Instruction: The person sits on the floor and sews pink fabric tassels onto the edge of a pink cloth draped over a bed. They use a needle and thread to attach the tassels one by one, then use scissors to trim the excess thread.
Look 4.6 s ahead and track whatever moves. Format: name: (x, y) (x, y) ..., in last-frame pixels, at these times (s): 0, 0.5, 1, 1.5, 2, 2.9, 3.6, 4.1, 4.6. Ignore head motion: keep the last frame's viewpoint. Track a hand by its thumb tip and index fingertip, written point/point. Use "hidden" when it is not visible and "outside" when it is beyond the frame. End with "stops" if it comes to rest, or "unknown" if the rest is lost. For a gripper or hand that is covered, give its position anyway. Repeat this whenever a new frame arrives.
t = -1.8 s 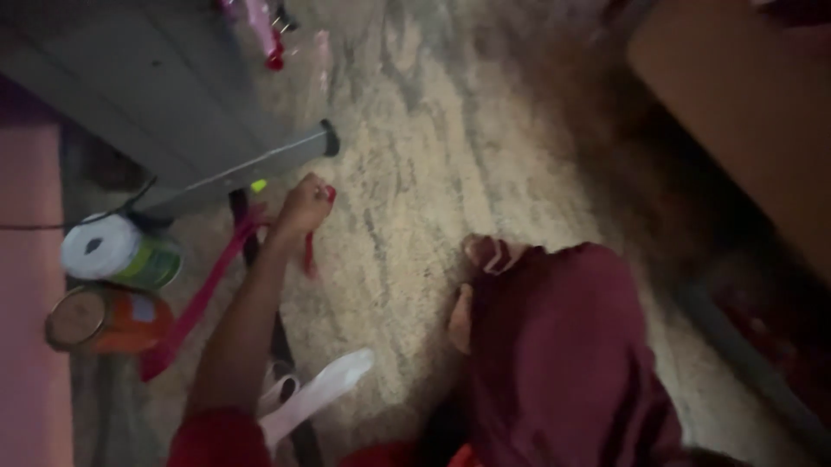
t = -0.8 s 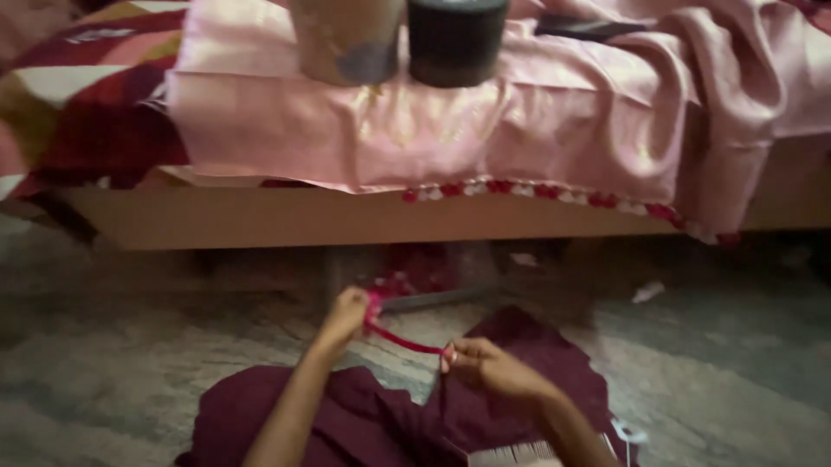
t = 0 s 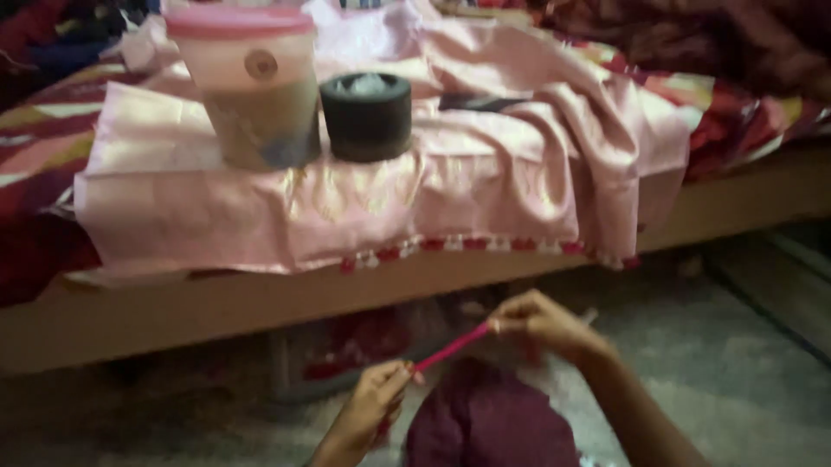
pink thread bundle: (448, 350) (407, 343) (397, 324) (389, 318) (391, 314) (399, 302) (385, 289) (368, 278) (378, 284)
left hand: (407, 373)/(415, 391) (355, 342)/(365, 361) (344, 318)/(354, 330) (337, 304)/(352, 311) (350, 294)/(363, 307) (390, 264)/(397, 285) (359, 234)/(368, 257) (351, 226)/(359, 248) (352, 228)/(363, 248)
right hand: (493, 333)/(488, 338) (502, 347)/(497, 356) (501, 344)/(495, 346) (492, 355)/(486, 357) (486, 356)/(480, 365) (412, 337)/(397, 316) (421, 350)/(406, 349) (416, 336)/(401, 331) (398, 348)/(379, 342)

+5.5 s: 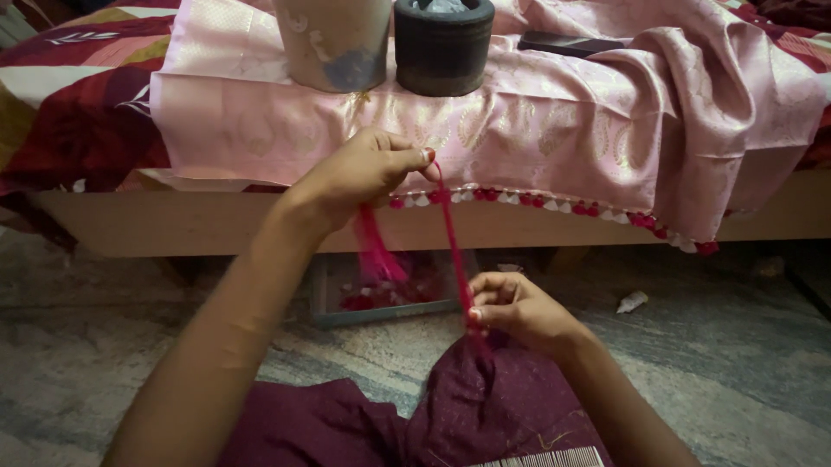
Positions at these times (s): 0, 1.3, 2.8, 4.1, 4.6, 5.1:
pink thread bundle: (448, 221) (485, 299) hidden hidden hidden hidden
left hand: (429, 155)/(434, 180) (455, 268)/(450, 292) outside outside outside outside
right hand: (475, 312)/(471, 306) (527, 350)/(515, 347) unknown

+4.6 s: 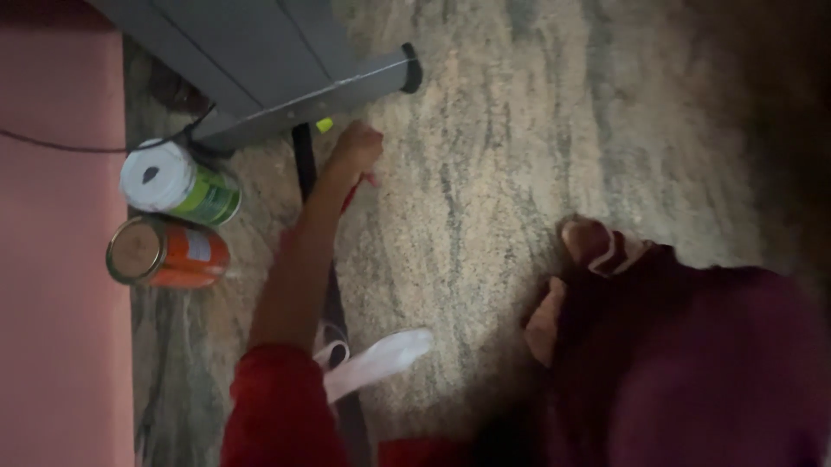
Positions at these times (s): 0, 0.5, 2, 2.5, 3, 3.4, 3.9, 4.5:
pink thread bundle: (351, 195) (668, 175) (775, 426) (784, 440) (780, 420) outside outside outside
left hand: (377, 147)/(374, 147) (702, 22)/(719, 13) (587, 190)/(589, 183) (606, 182)/(610, 173) (662, 184)/(679, 168) (648, 170)/(663, 155) (633, 149)/(640, 141) (735, 188)/(744, 160)

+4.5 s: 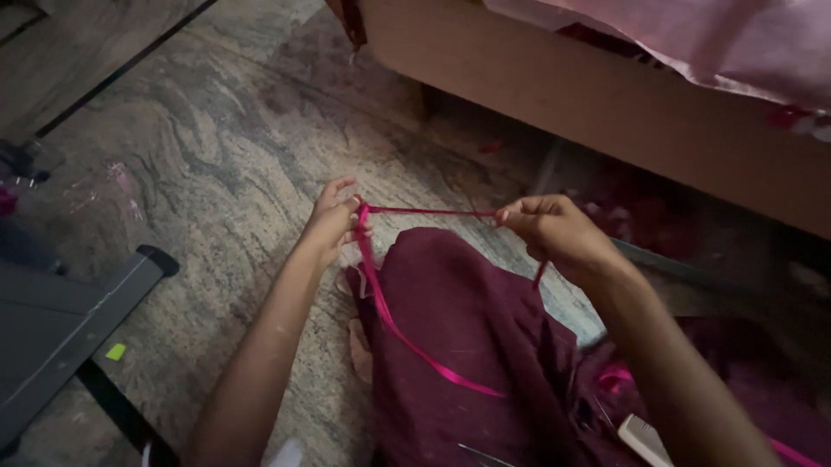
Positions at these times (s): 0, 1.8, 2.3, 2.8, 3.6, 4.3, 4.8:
pink thread bundle: (617, 377) (617, 377) (617, 377) (617, 377) (617, 377) (689, 389) (667, 379)
pink thread bundle: (373, 279) (276, 309) (186, 346) (179, 351) hidden hidden hidden
left hand: (357, 197)/(355, 181) (243, 237)/(242, 243) (186, 313)/(181, 314) (491, 201)/(489, 189) (684, 318)/(675, 332) (704, 360)/(700, 361) (671, 354)/(669, 349)

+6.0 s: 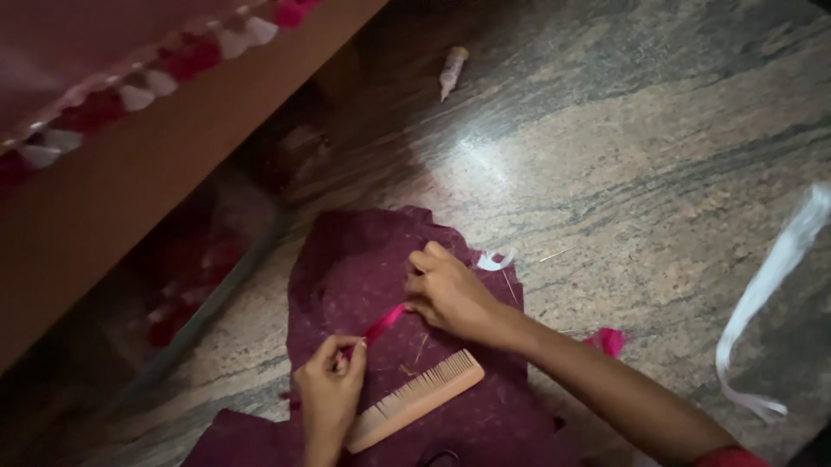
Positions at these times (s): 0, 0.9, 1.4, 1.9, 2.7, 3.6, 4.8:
pink thread bundle: (383, 324) (314, 338) (382, 345) (389, 342) (391, 347) (284, 393) (358, 414)
black-handled scissors: (441, 459) (441, 459) (441, 459) (471, 440) (523, 405) hidden outside
left hand: (359, 345)/(357, 342) (154, 261)/(203, 297) (268, 382)/(280, 390) (268, 398)/(282, 406) (268, 406)/(280, 415) (231, 459)/outside (294, 447)/(307, 460)
right hand: (406, 313)/(407, 295) (302, 376)/(272, 348) (446, 314)/(441, 307) unknown

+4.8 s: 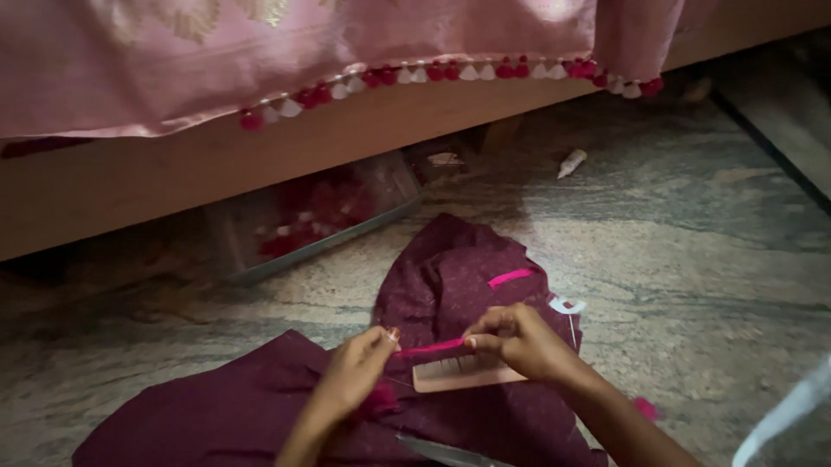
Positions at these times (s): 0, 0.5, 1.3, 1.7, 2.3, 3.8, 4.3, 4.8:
pink thread bundle: (418, 352) (391, 377) (346, 251) (360, 247) (356, 247) (387, 268) (336, 245) (385, 281)
left hand: (391, 336)/(392, 353) (478, 354)/(469, 346) (370, 250)/(435, 233) (375, 247)/(441, 232) (369, 231)/(431, 219) (360, 226)/(413, 210) (370, 241)/(407, 225) (361, 256)/(400, 267)
right hand: (469, 343)/(464, 342) (478, 337)/(473, 337) (429, 294)/(419, 278) (409, 307)/(405, 297) (396, 288)/(384, 266) (439, 317)/(439, 329) (498, 321)/(493, 316) (439, 295)/(423, 298)

